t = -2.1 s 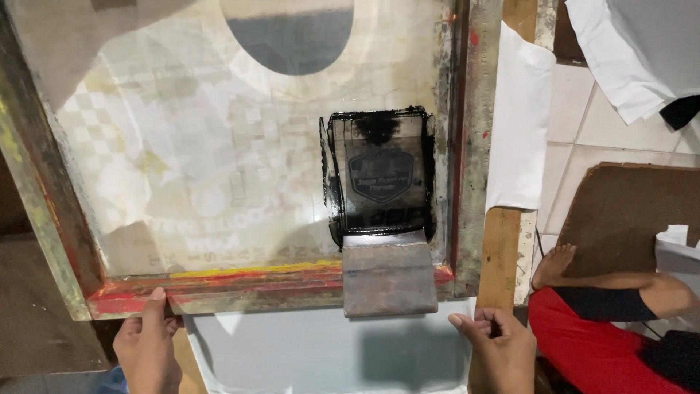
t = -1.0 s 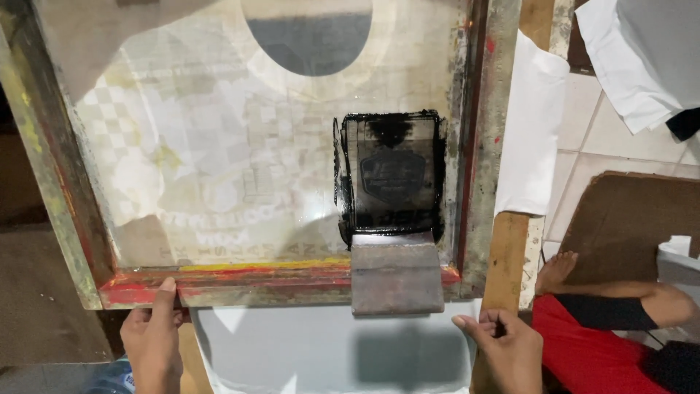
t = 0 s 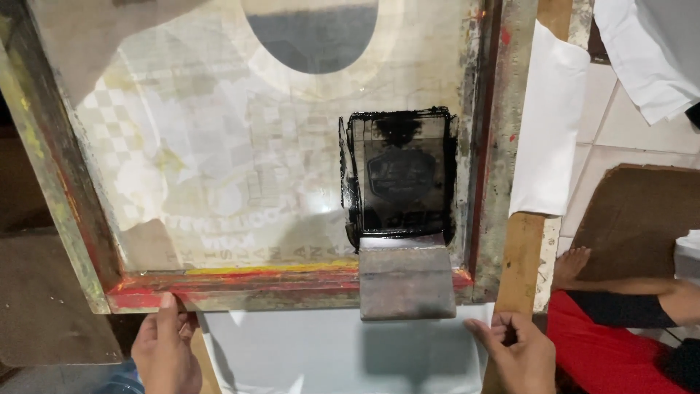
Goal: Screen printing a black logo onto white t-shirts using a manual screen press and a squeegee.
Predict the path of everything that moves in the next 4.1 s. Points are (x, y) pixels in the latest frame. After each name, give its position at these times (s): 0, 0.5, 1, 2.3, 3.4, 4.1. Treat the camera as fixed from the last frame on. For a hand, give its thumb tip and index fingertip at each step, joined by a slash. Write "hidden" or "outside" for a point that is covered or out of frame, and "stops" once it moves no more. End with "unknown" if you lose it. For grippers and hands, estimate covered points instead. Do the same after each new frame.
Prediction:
left hand: (164, 297)/(177, 312) (150, 282)/(164, 297) (156, 284)/(168, 304) (249, 328)/(200, 333) (253, 326)/(207, 333) (153, 283)/(157, 288)
right hand: (471, 319)/(488, 330) (468, 315)/(486, 329) (469, 317)/(485, 325) (472, 323)/(492, 338) (470, 318)/(490, 337) (498, 272)/(495, 252)

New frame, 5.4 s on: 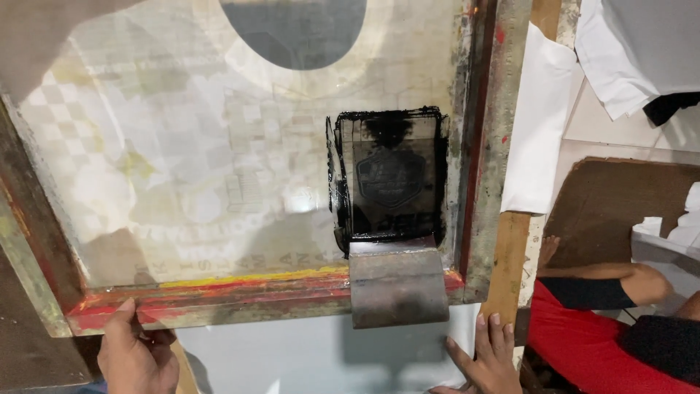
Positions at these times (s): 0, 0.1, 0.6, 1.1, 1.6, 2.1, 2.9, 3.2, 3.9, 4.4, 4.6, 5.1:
left hand: (130, 303)/(133, 301) (131, 302)/(134, 303) (129, 302)/(137, 309) (128, 303)/(134, 305) (125, 305)/(129, 302) (127, 300)/(140, 317) (125, 306)/(129, 306) (118, 302)/(123, 304) (113, 304)/(120, 302) (174, 335)/(151, 337) (225, 328)/(163, 338) (233, 330)/(167, 335)

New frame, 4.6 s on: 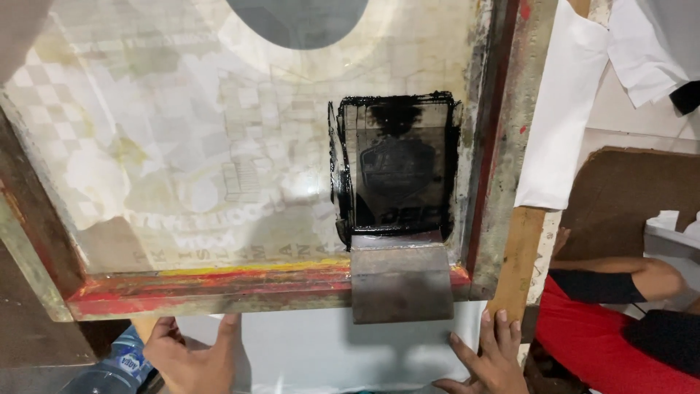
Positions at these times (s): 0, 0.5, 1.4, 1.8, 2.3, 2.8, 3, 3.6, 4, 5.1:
left hand: (228, 316)/(167, 324) (237, 318)/(171, 322) (220, 315)/(168, 319) (142, 285)/(140, 304) (150, 288)/(142, 305) (145, 284)/(140, 298) (138, 292)/(138, 308) (129, 303)/(130, 289) (127, 305)/(131, 292) (128, 306)/(137, 302)

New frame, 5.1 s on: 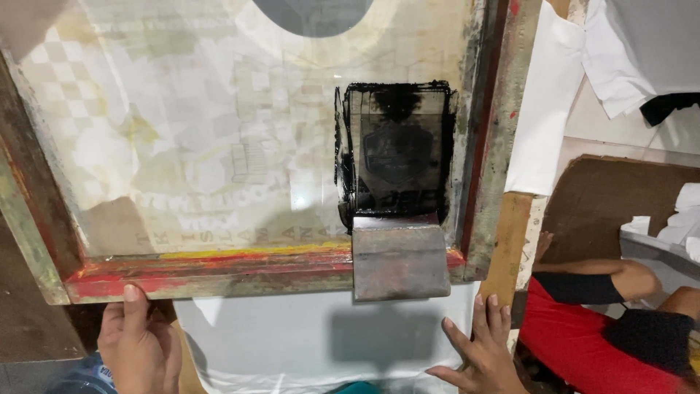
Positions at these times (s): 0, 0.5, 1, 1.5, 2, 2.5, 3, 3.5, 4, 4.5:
wooden screen printing frame: (268, 104) (268, 104) (267, 103) (262, 106) (241, 132) (242, 127) (235, 128) (235, 127) (232, 125) (241, 124)
squeegee: (399, 259) (399, 259) (399, 259) (403, 252) (407, 246) (401, 260) (413, 237) (411, 105) (401, 195) (399, 259)
left hand: (129, 287)/(137, 286) (131, 286)/(139, 299) (137, 290)/(139, 293) (140, 287)/(134, 287) (143, 285)/(139, 297) (141, 282)/(135, 291) stops
right hand: (431, 370)/(447, 319) (431, 370)/(445, 319) (439, 377)/(474, 314) (415, 278)/(401, 255) (419, 260)/(402, 241) (412, 278)/(389, 257) (424, 250)/(407, 233) (430, 121)/(417, 103) (431, 199)/(405, 188) (416, 276)/(394, 264)

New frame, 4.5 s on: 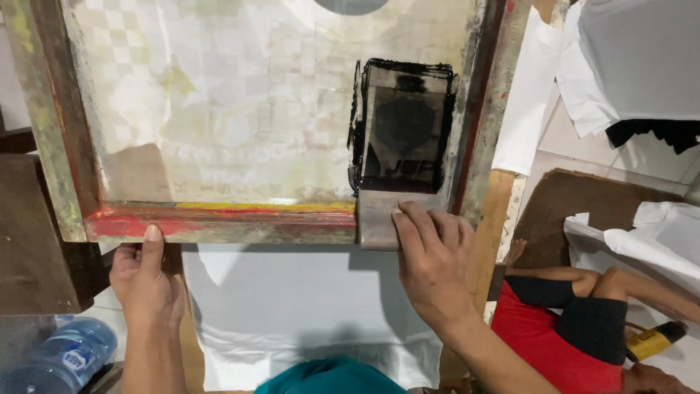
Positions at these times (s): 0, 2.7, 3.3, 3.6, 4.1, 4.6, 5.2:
wooden screen printing frame: (273, 82) (330, 36) stops
white t-shirt on a board: (312, 295) outside outside outside outside outside outside
left hand: (151, 230)/(145, 240) (379, 244)/(363, 247) outside (605, 258)/(591, 256) (692, 181)/(656, 182) (657, 135)/(600, 119) (593, 137)/(559, 146)
right hand: (415, 227)/(397, 215) outside outside outside outside outside outside

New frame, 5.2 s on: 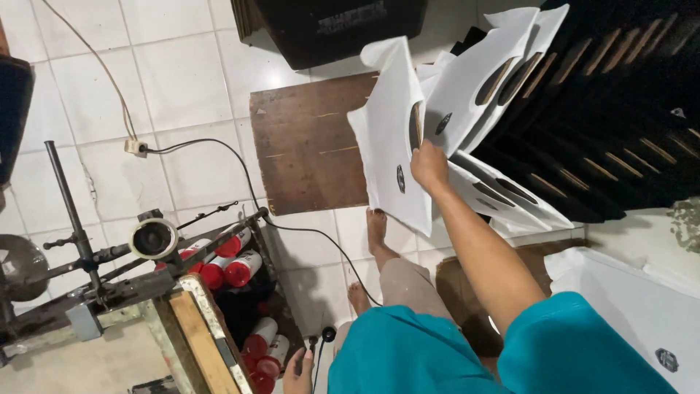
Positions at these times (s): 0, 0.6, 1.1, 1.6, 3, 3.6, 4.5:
white t-shirt on a board: (394, 142) (420, 106) (416, 124) (420, 122) (418, 123) (398, 123) (398, 123)
left hand: (308, 350)/(303, 351) (305, 327)/(299, 328) (314, 307)/(308, 307) (310, 313)/(305, 313) (312, 334)/(306, 328) outside outside
right hand: (419, 149)/(421, 154) (446, 89)/(445, 92) (444, 98)/(444, 101) (457, 94)/(454, 100) (452, 107)/(468, 111) (432, 357)/(440, 353) outside

